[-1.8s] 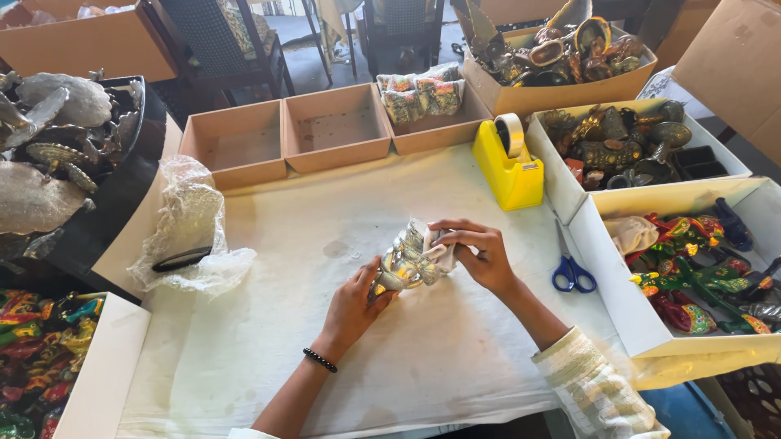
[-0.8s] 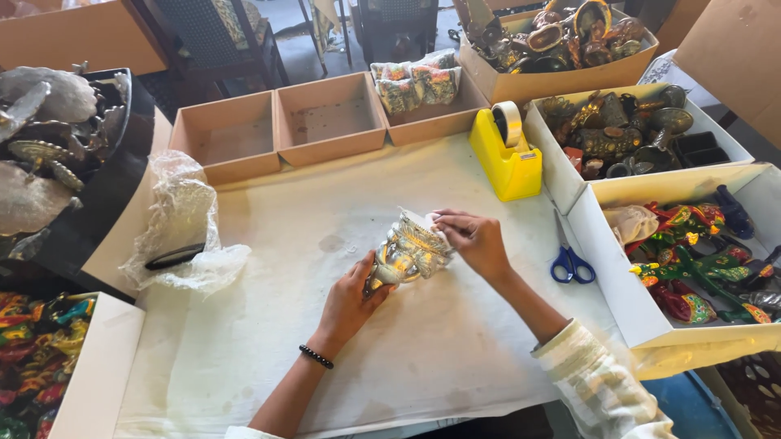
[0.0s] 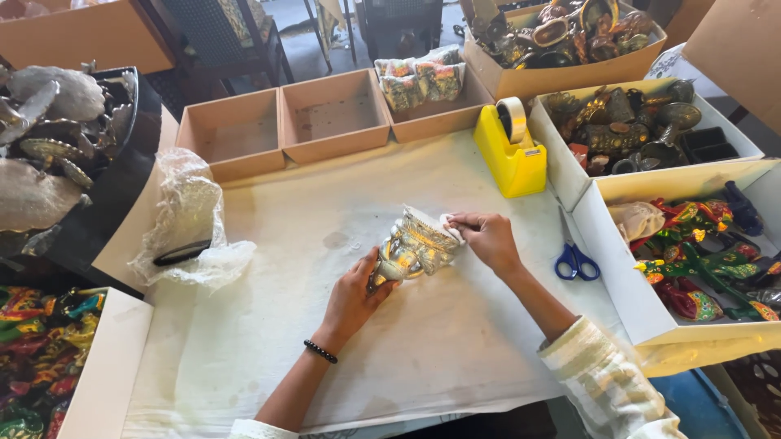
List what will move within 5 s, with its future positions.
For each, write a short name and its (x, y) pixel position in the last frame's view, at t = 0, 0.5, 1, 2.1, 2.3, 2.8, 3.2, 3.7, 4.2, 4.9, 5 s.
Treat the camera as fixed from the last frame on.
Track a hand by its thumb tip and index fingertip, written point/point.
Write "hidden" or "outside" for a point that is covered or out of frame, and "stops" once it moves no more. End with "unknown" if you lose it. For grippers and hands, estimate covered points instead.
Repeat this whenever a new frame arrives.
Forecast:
silver and gold metal figurine: (414, 249) (412, 252) (412, 251) (401, 253) (402, 241) (412, 237) (416, 235) (415, 235) (421, 233) (414, 233) (415, 231)
small white cloth: (449, 224) (446, 229) (433, 227) (417, 221) (422, 222) (397, 261) (399, 260) (400, 261) (393, 259) (412, 236) (415, 238)
right hand: (454, 223)/(451, 214) (454, 233)/(447, 222) (444, 234)/(435, 220) (437, 235)/(429, 222) (428, 249)/(412, 241) (398, 289)/(384, 285) (403, 289)/(390, 282) (410, 287)/(393, 281) (408, 288)/(387, 284) (423, 259)/(404, 245) (423, 260)/(409, 247)

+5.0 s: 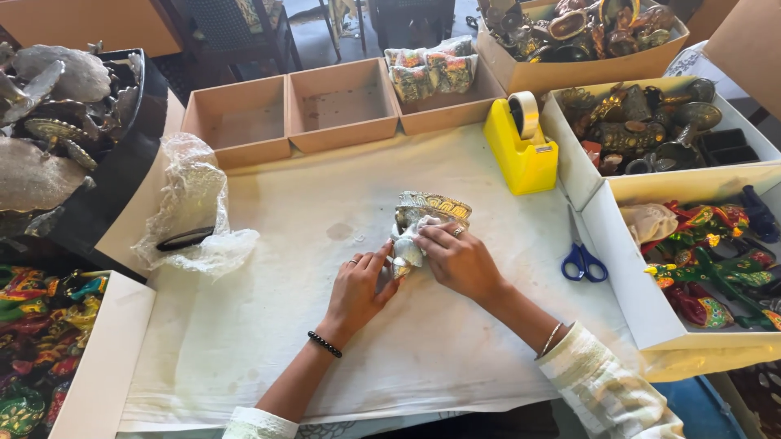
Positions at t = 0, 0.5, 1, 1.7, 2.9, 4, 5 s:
small white cloth: (423, 228) (406, 232) (421, 217) (423, 211) (413, 234) (412, 224) (423, 209)
right hand: (431, 250)/(418, 237) (410, 253)/(400, 225) (439, 241)/(417, 222) (419, 247)/(407, 222) (411, 251)/(412, 232) (410, 251)/(403, 230) (425, 236)/(412, 221)

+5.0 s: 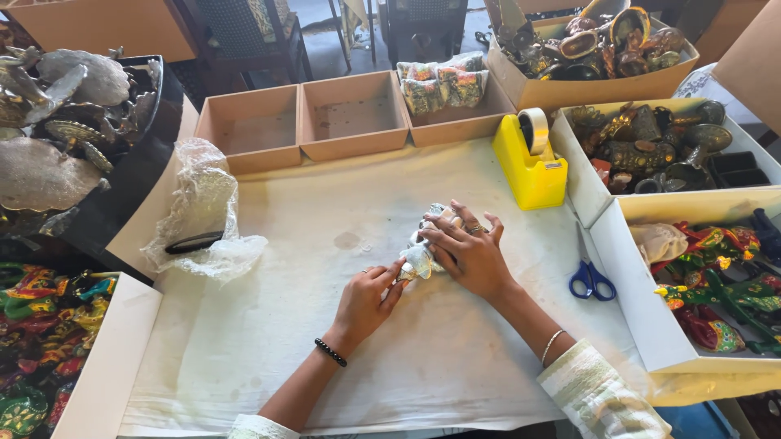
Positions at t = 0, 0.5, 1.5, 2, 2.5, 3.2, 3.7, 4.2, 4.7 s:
silver and gold metal figurine: (426, 241) (432, 246) (420, 262) (425, 249) (431, 260) (439, 247) (429, 241) (433, 242) (440, 251)
small white cloth: (434, 221) (459, 217) (445, 219) (438, 220) (446, 223) (457, 227) stops
left hand: (403, 284)/(406, 258) (408, 286)/(401, 257) (424, 290)/(405, 253) (420, 281)/(400, 252) (426, 285)/(412, 249) (429, 288)/(407, 250) (416, 271)/(399, 243) (419, 276)/(403, 243) (426, 290)/(412, 249)
right hand: (435, 248)/(423, 233) (474, 237)/(460, 217) (429, 249)/(420, 224) (445, 241)/(435, 221) (446, 242)/(438, 213) (465, 225)/(459, 207) (465, 225)/(462, 214) stops

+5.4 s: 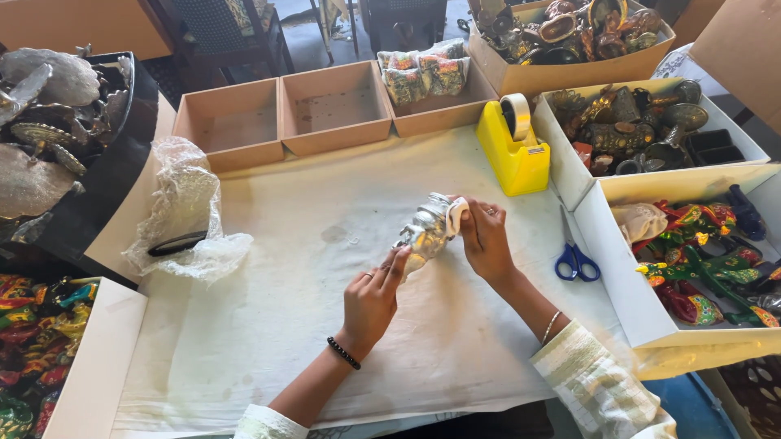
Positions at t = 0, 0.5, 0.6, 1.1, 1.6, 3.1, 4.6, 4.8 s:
silver and gold metal figurine: (426, 232) (393, 222) (409, 226) (411, 225) (422, 231) (429, 233) (426, 243) (419, 239)
small white cloth: (455, 215) (441, 223) (444, 221) (449, 223) (460, 218) (410, 257) (426, 231) (426, 231)
left hand: (392, 272)/(401, 243) (381, 260)/(360, 230) (385, 268)/(373, 229) (387, 270)/(381, 231) (395, 284)/(424, 265) (388, 289)/(410, 240) (386, 285)/(393, 231) (383, 285)/(387, 232)
right hand: (462, 211)/(450, 200) (449, 225)/(446, 214) (451, 221)/(446, 206) (455, 222)/(454, 214) (464, 213)/(448, 209) (419, 276)/(409, 268) (438, 249)/(422, 235) (426, 252)/(400, 229)

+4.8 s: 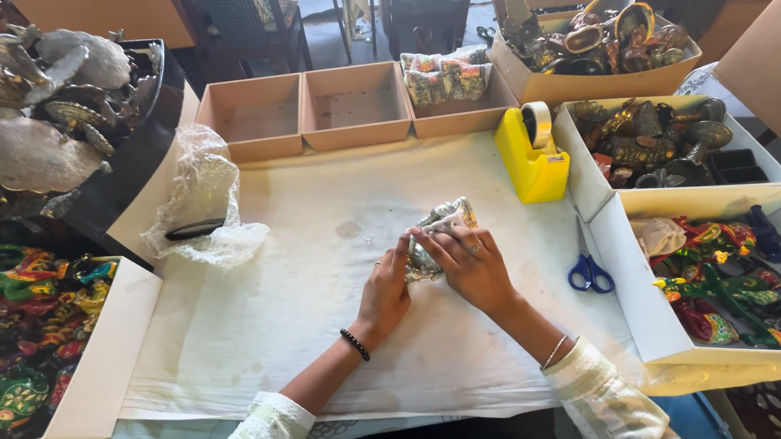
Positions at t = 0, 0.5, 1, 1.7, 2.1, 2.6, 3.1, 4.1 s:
silver and gold metal figurine: (434, 238) (430, 234) (431, 234) (425, 229) (402, 246) (416, 241) (415, 253) (412, 253)
small white cloth: (444, 229) (463, 230) (445, 228) (462, 205) (434, 255) (422, 268) (447, 227) (452, 240)
left hand: (397, 282)/(403, 229) (397, 281)/(399, 227) (397, 276)/(402, 226) (382, 272)/(387, 219) (377, 264)/(386, 231) (417, 286)/(401, 228) (392, 278)/(406, 235) (416, 294)/(403, 238)
right hand: (442, 250)/(419, 226) (460, 251)/(459, 238) (442, 252)/(436, 240) (474, 231)/(465, 213) (439, 276)/(439, 268) (429, 279)/(422, 271) (455, 233)/(451, 222) (457, 230)/(455, 216)

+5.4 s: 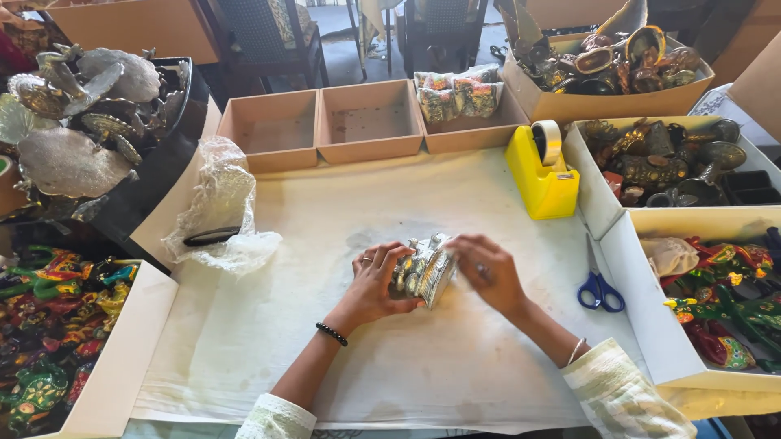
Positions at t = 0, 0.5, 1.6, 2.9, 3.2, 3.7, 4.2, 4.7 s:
small white cloth: (449, 250) (447, 251) (435, 269) (443, 247) (471, 258) (445, 243) (456, 246) (451, 251)
right hand: (461, 254)/(451, 240) (455, 265)/(443, 252) (445, 285)/(431, 274) (451, 266)/(440, 250) (472, 248)/(460, 235) (455, 266)/(442, 252) (463, 262)/(447, 250) (470, 259)/(453, 240)

